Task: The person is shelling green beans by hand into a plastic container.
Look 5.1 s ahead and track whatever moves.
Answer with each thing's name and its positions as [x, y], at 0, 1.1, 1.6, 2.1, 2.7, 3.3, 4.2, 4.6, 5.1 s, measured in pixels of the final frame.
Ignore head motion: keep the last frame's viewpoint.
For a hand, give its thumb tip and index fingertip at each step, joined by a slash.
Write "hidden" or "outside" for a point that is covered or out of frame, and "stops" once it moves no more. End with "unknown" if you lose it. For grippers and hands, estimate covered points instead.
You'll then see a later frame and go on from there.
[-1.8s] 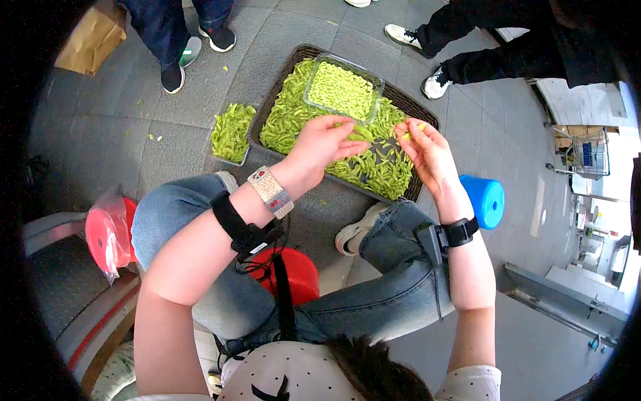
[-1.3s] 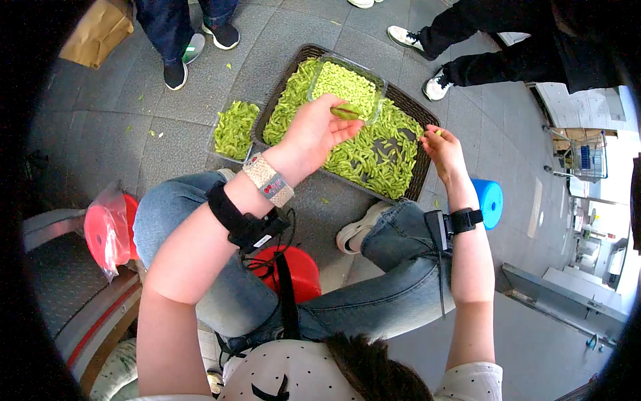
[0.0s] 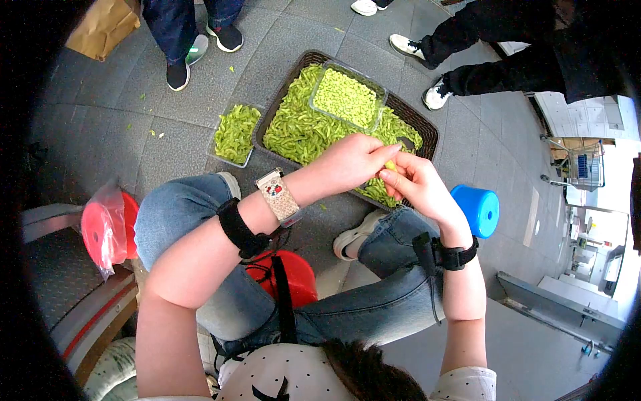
green bean pod: [390, 165] [402, 157] [395, 164] [388, 173] [399, 179] [389, 192] [410, 155] [406, 165] [400, 189]
left hand: [397, 150]/[377, 170] [408, 144]/[391, 170] [401, 146]/[381, 173] [395, 158]/[374, 184] [413, 164]/[396, 191] [409, 183]/[387, 197] [410, 165]/[415, 156] [410, 179]/[408, 170] [398, 199]/[395, 188]
right hand: [383, 172]/[384, 179] [392, 161]/[393, 164] [394, 169]/[402, 165] [395, 181]/[404, 177] [416, 172]/[409, 193] [458, 150]/[449, 167] [438, 162]/[426, 154] [423, 177]/[420, 171] [417, 198]/[416, 193]

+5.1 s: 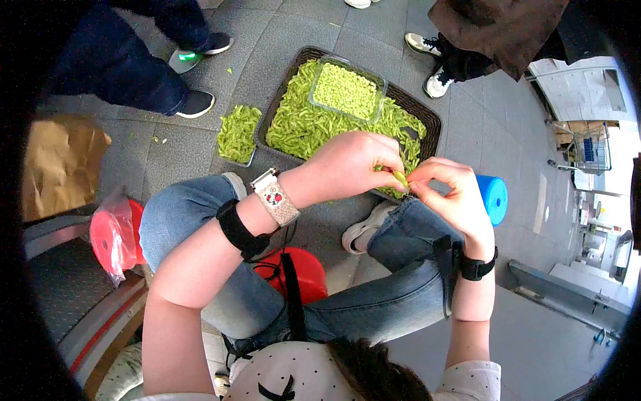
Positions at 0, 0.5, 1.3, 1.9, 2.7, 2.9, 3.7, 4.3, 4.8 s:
green bean pod: [400, 177] [398, 189] [398, 140] [401, 137] [399, 123] [400, 136] [398, 116] [405, 138] [407, 125]
left hand: [398, 187]/[395, 177] [395, 198]/[390, 186] [409, 147]/[389, 153] [409, 144]/[402, 157] [406, 129]/[396, 141] [403, 124]/[396, 142] [388, 109]/[388, 132] [403, 128]/[397, 152] [409, 130]/[406, 141]
right hand: [417, 185]/[416, 180] [414, 196]/[411, 189] [406, 157]/[413, 155] [411, 150]/[417, 150] [407, 144]/[408, 124] [404, 144]/[406, 126] [444, 127]/[448, 118] [400, 144]/[404, 133] [410, 135]/[404, 114]

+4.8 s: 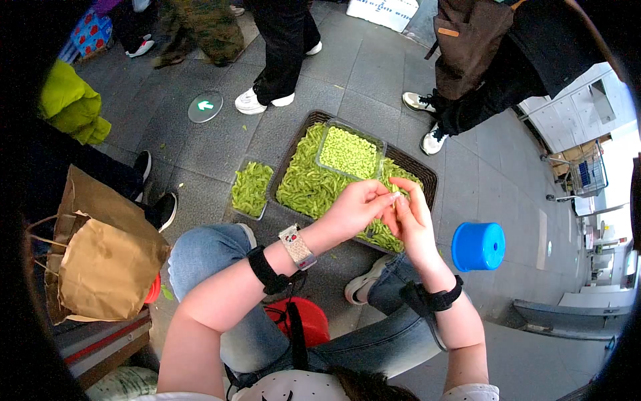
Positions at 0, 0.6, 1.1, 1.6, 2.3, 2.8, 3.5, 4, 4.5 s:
green bean pod: [395, 190] [390, 198] [387, 202] [374, 212] [333, 246] [326, 225] [320, 220] hidden hidden
left hand: [395, 195]/[394, 203] [387, 194]/[381, 205] [386, 203]/[379, 209] [371, 207]/[364, 217] [330, 243]/[324, 244] [320, 223]/[316, 227] [315, 218]/[309, 221] [331, 255]/[339, 252] [319, 184]/[319, 169]
right hand: [397, 198]/[393, 182] [402, 197]/[403, 190] [391, 203]/[391, 200] [386, 201]/[378, 208] [384, 194]/[374, 195] [376, 172]/[363, 175] [326, 216]/[322, 212] [313, 169]/[302, 164] [350, 205]/[348, 203]

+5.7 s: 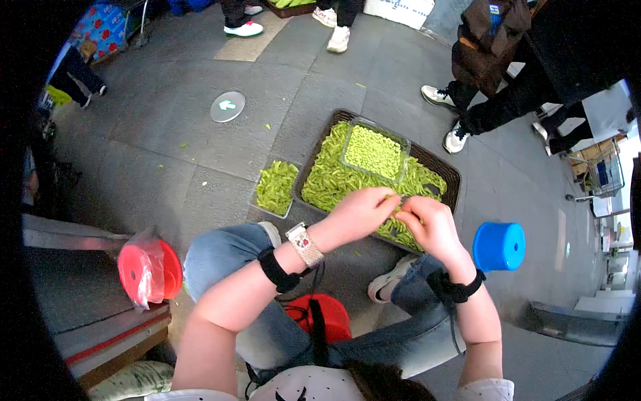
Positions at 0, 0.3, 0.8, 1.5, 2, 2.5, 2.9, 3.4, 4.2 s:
green bean pod: [395, 202] [401, 211] [403, 215] hidden hidden [444, 210] [444, 182] [447, 200] [426, 187]
left hand: [397, 199]/[386, 209] [401, 203]/[394, 217] [409, 196]/[399, 218] [426, 189]/[418, 212] [435, 210]/[427, 204] [440, 220]/[441, 211] [444, 182]/[437, 192] [451, 194]/[442, 207] [423, 174]/[412, 190]
right hand: [399, 216]/[409, 214] [397, 224]/[405, 222] [410, 213]/[419, 219] [435, 200]/[431, 215] [429, 200]/[436, 220] [441, 203]/[439, 216] [458, 187]/[447, 201] [456, 209]/[448, 213] [445, 194]/[432, 192]

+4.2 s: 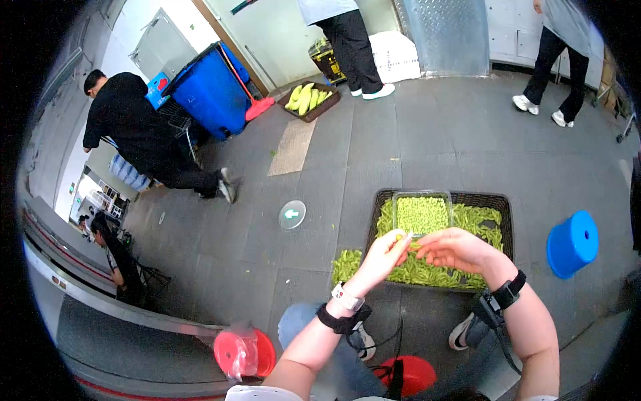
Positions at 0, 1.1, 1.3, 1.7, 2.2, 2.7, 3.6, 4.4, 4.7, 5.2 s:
green bean pod: [414, 244] [404, 235] [407, 237] [411, 242] [410, 236] [414, 231] [414, 234] [408, 237] stops
left hand: [408, 235]/[405, 250] [410, 234]/[406, 238] [408, 237]/[406, 236] [413, 240]/[412, 237] [413, 231]/[412, 233] [406, 231]/[408, 237] [400, 233]/[406, 239] [405, 238]/[409, 246] [397, 232]/[403, 239] [399, 232]/[397, 242]
right hand: [430, 243]/[420, 246] [417, 230]/[414, 238] [419, 229]/[417, 237] [419, 230]/[417, 236] [416, 229]/[415, 232] [424, 223]/[418, 227] [427, 221]/[422, 228] [407, 241]/[411, 248] [413, 230]/[409, 243] [416, 226]/[409, 238]

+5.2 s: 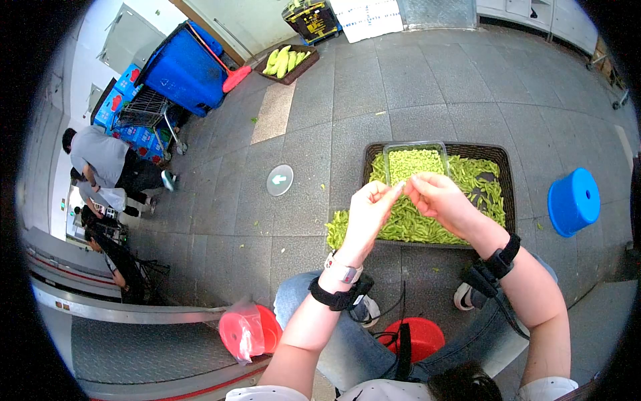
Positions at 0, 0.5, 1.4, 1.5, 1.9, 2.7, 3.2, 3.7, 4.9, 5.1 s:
green bean pod: [404, 187] [405, 195] [387, 219] [383, 220] [347, 214] hidden hidden hidden hidden hidden
green bean pod: hidden hidden hidden hidden hidden hidden [347, 209] [393, 229] [424, 215] [420, 213]
left hand: [396, 186]/[394, 198] [410, 197]/[400, 210] [388, 217]/[382, 226] [383, 219]/[378, 227] [342, 210]/[341, 223] [329, 218]/[334, 210] [347, 213]/[347, 200] [393, 228]/[393, 234] [421, 222]/[417, 220] [417, 215]/[413, 209]
right hand: [414, 178]/[408, 192] [407, 191]/[407, 212] [388, 218]/[396, 230] [386, 221]/[392, 230] [393, 202]/[399, 213] [430, 199]/[428, 199] [446, 150]/[433, 155] [398, 228]/[404, 233] [430, 201]/[439, 229] [428, 200]/[429, 223]

